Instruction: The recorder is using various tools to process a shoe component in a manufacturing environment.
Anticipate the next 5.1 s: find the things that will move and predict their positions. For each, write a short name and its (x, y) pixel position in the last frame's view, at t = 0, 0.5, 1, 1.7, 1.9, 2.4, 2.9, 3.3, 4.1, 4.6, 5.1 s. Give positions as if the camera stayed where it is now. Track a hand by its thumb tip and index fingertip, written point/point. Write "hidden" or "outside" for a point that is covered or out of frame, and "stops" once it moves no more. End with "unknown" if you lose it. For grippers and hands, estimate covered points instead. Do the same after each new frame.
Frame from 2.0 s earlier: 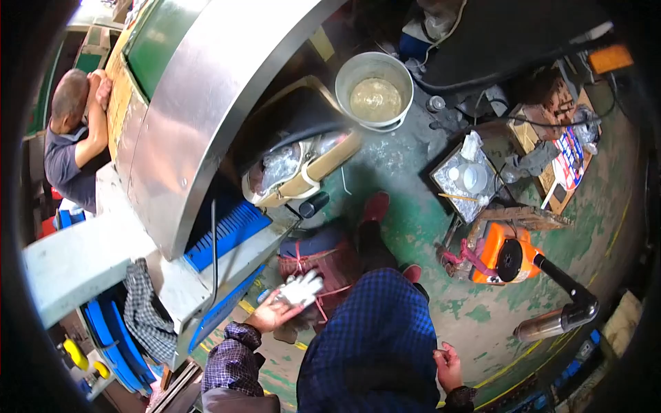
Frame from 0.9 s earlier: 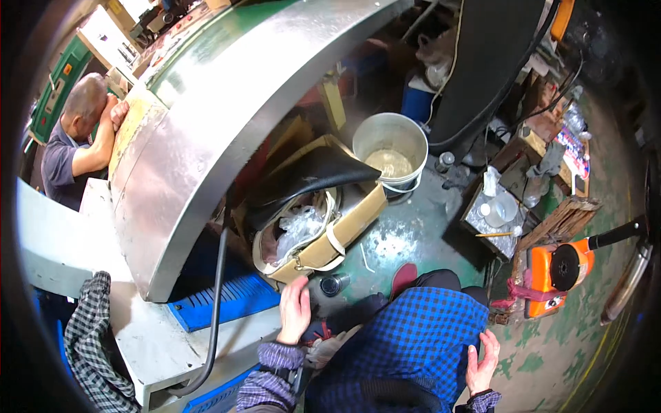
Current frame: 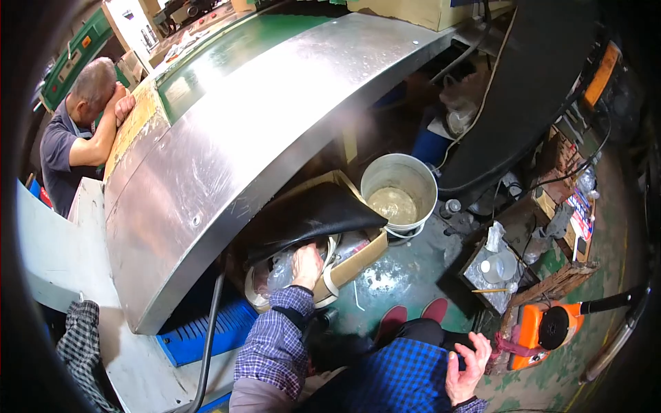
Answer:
white zippered handbag: (290, 272) (290, 272) (290, 269) (290, 267) (291, 263) (292, 264) (291, 267) (292, 267) (304, 258) (305, 257) (312, 247)
left hand: (318, 251)/(314, 249) (310, 233)/(304, 230) (307, 247)/(304, 247) (309, 253)/(301, 245) (315, 255)/(301, 241) (324, 249)/(311, 242) (323, 250)/(309, 241) (308, 256)/(292, 252) (305, 255)/(293, 253) (298, 262)/(289, 260) (268, 291)/(260, 287)
right hand: (453, 358)/(457, 350) (405, 313)/(407, 306) (359, 274)/(358, 269) (322, 252)/(320, 245) (330, 237)/(323, 243) (333, 236)/(327, 242) (339, 236)/(334, 237) (339, 237)/(333, 237) (347, 226)/(339, 227) (353, 224)/(345, 223) (379, 208)/(373, 204)

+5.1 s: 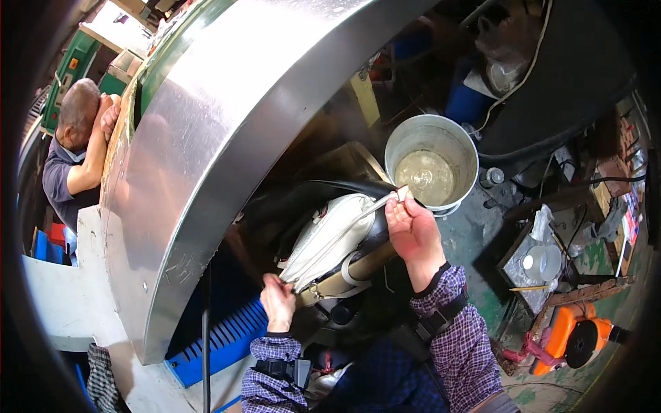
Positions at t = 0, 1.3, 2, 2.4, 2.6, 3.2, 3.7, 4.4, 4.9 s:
white zippered handbag: (328, 241) (337, 249) (342, 246) (327, 252) stops
black leather pad: (306, 202) (334, 212) (351, 200) (328, 223) stops
left hand: (286, 285)/(276, 282) (301, 257)/(302, 225) (326, 246)/(315, 202) (321, 297)/(299, 224) (322, 333)/(308, 262) (371, 377)/(347, 332) (358, 336)/(354, 306) (330, 316)/(363, 294) (374, 336)/(368, 313)
right hand: (408, 194)/(401, 188) (380, 289)/(381, 284) (403, 294)/(405, 287) (455, 321)/(455, 312) (471, 377)/(471, 369) (477, 412)/(482, 407) (476, 405)/(482, 399) stops

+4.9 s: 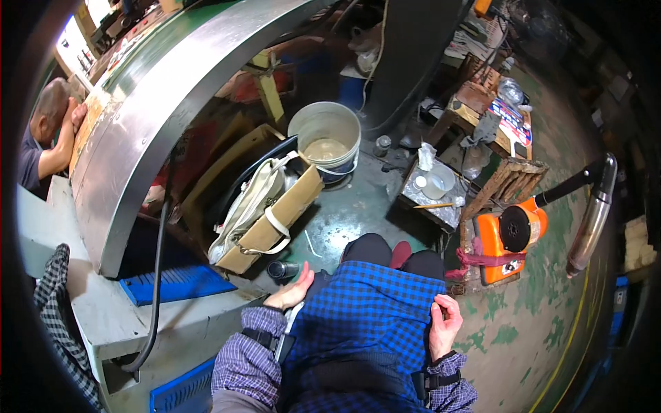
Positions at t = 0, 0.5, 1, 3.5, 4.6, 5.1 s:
left hand: (309, 269)/(300, 259) (313, 296)/(308, 261) (312, 299)/(307, 271) (349, 331)/(358, 289) (311, 267)/(353, 247) (310, 284)/(353, 249)
right hand: (435, 306)/(437, 301) (446, 305)/(451, 298) (441, 309)/(437, 306) unknown

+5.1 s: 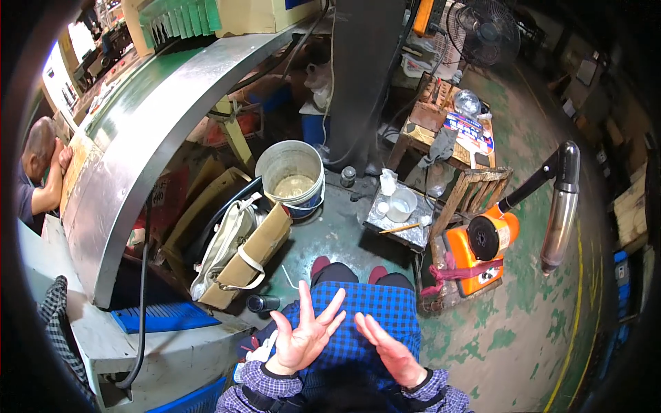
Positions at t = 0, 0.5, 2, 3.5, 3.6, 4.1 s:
left hand: (267, 312)/(306, 278) (349, 353)/(316, 310) (355, 385)/(346, 360) (255, 314)/(288, 286) (258, 311)/(292, 285) unknown
right hand: (410, 354)/(366, 316) (356, 360)/(351, 305) (338, 371)/(341, 313) unknown

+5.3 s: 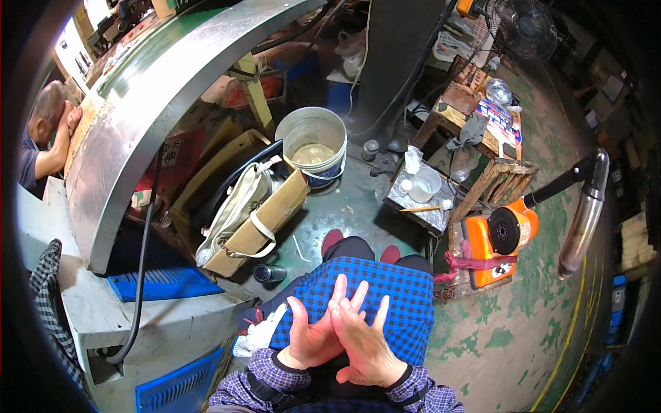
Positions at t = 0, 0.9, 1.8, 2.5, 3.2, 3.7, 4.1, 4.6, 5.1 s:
left hand: (284, 297)/(343, 273) (262, 292)/(327, 262) (357, 239)/(358, 244) (384, 257)/(384, 253) (379, 251)/(384, 243) (378, 253)/(377, 250) stops
right hand: (330, 383)/(337, 309) (346, 338)/(346, 298) (417, 246)/(415, 242) (391, 242)/(407, 218) (392, 243)/(407, 221) (395, 245)/(408, 224) (395, 246)/(405, 227) (395, 247)/(402, 231) (394, 246)/(401, 232)

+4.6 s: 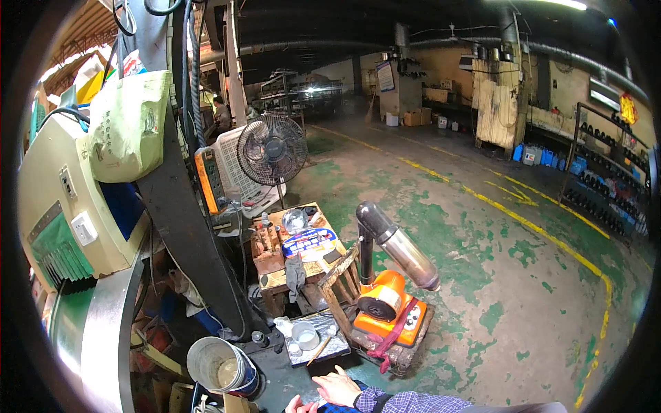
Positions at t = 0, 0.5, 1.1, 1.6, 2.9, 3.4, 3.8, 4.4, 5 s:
right hand: (320, 391)/(314, 379) (319, 391)/(315, 380) (319, 391)/(315, 379) (320, 391)/(315, 379) (319, 392)/(315, 381) (315, 356)/(316, 356) (326, 307)/(324, 309) (346, 309)/(345, 310) (306, 333)/(305, 335)

